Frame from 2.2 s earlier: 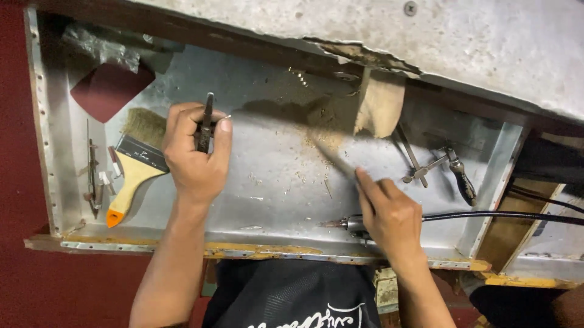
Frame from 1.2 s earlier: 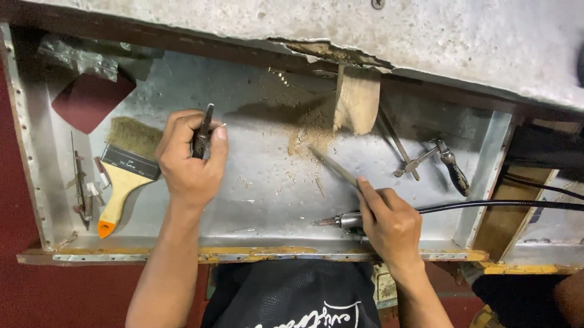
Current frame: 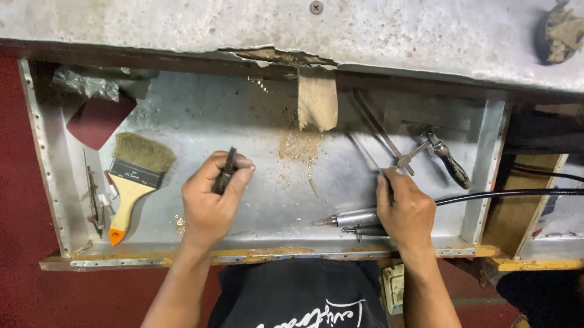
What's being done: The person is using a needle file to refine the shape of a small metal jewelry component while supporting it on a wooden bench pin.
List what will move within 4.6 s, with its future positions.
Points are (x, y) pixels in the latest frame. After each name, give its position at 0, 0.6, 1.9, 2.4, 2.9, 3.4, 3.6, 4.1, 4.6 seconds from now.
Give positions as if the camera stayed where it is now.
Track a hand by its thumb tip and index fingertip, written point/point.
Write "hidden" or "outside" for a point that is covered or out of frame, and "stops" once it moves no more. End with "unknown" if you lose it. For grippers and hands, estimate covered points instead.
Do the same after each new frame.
flat metal hand file: (372, 162) (370, 184) (384, 229) (389, 221) (385, 220) (382, 210) (386, 197) (408, 178) (398, 180)
dark metal pliers: (225, 172) (293, 233) (305, 246) (305, 249) (310, 255) (314, 249) (318, 242) (318, 229) (320, 227)
tiny metal jewelry piece: (253, 168) (324, 231) (334, 245) (337, 244) (340, 246) (340, 241) (340, 234) (352, 219) (351, 212)
left hand: (246, 170)/(248, 165) (319, 234)/(322, 224) (331, 250)/(333, 235) (336, 250)/(334, 239) (336, 251)/(335, 239) (335, 246)/(337, 236) (341, 245)/(339, 225) (303, 241)/(335, 203) (304, 239)/(338, 201)
right hand: (383, 178)/(387, 172) (345, 214)/(334, 213) (342, 248)/(339, 237) (341, 250)/(340, 239) (347, 249)/(342, 242) (347, 243)/(338, 234) (349, 235)/(343, 231) (363, 216)/(354, 211) (360, 213)/(352, 209)

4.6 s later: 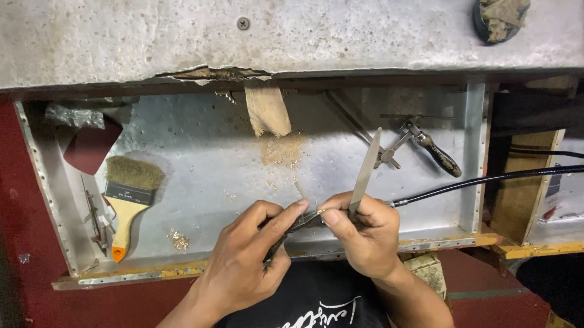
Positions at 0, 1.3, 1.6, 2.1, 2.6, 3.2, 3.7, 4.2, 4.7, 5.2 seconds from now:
flat metal hand file: (363, 177) (293, 147) (307, 162) (287, 141) (297, 144) (299, 149) (314, 164) (299, 151) (318, 155) (330, 141)
dark metal pliers: (290, 230) (232, 158) (231, 158) (231, 159) (230, 155) (230, 155) (231, 155) (229, 155) (245, 176) (262, 198)
tiny metal jewelry piece: (320, 212) hidden hidden hidden hidden hidden hidden hidden (276, 132) (290, 160)
left hand: (278, 243)/(303, 203) (214, 157)/(268, 127) (209, 158)/(270, 127) (214, 155)/(268, 129) (208, 152)/(269, 124) (206, 152)/(268, 126) (205, 152)/(269, 126) (205, 154)/(268, 127) (248, 170)/(265, 132) (276, 211)/(280, 152)
right hand: (328, 213)/(322, 210) (314, 191)/(313, 160) (325, 203)/(326, 174) (308, 186)/(307, 152) (317, 179)/(318, 151) (320, 186)/(323, 159) (331, 197)/(335, 169) (322, 189)/(317, 157) (337, 182)/(326, 151) (326, 190)/(337, 160)

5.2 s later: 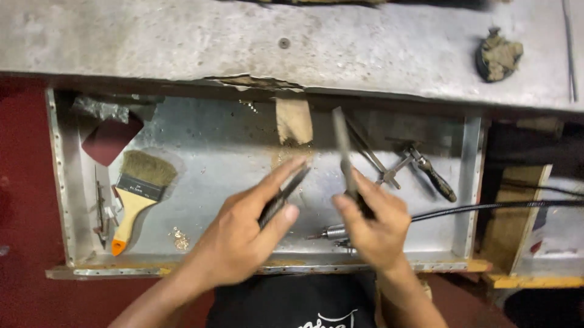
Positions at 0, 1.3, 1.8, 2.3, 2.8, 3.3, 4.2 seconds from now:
flat metal hand file: (344, 153) (320, 150) (320, 151) (338, 149) (318, 171) (314, 148) (369, 173)
dark metal pliers: (280, 198) hidden hidden (272, 175) (265, 171) (263, 169) (291, 222)
tiny metal jewelry piece: (309, 165) (296, 136) (299, 137) (299, 140) (295, 135) (293, 138) (324, 187)
left hand: (293, 210)/(300, 157) (270, 182)/(294, 130) (269, 182)/(294, 130) (280, 183)/(294, 136) (274, 180)/(289, 132) (269, 176)/(291, 127) (298, 229)/(317, 175)
right hand: (337, 198)/(349, 171) (326, 185)/(329, 166) (328, 186)/(332, 166) (340, 186)/(352, 164) (327, 204)/(328, 175) (323, 182)/(325, 155) (338, 197)/(346, 182)

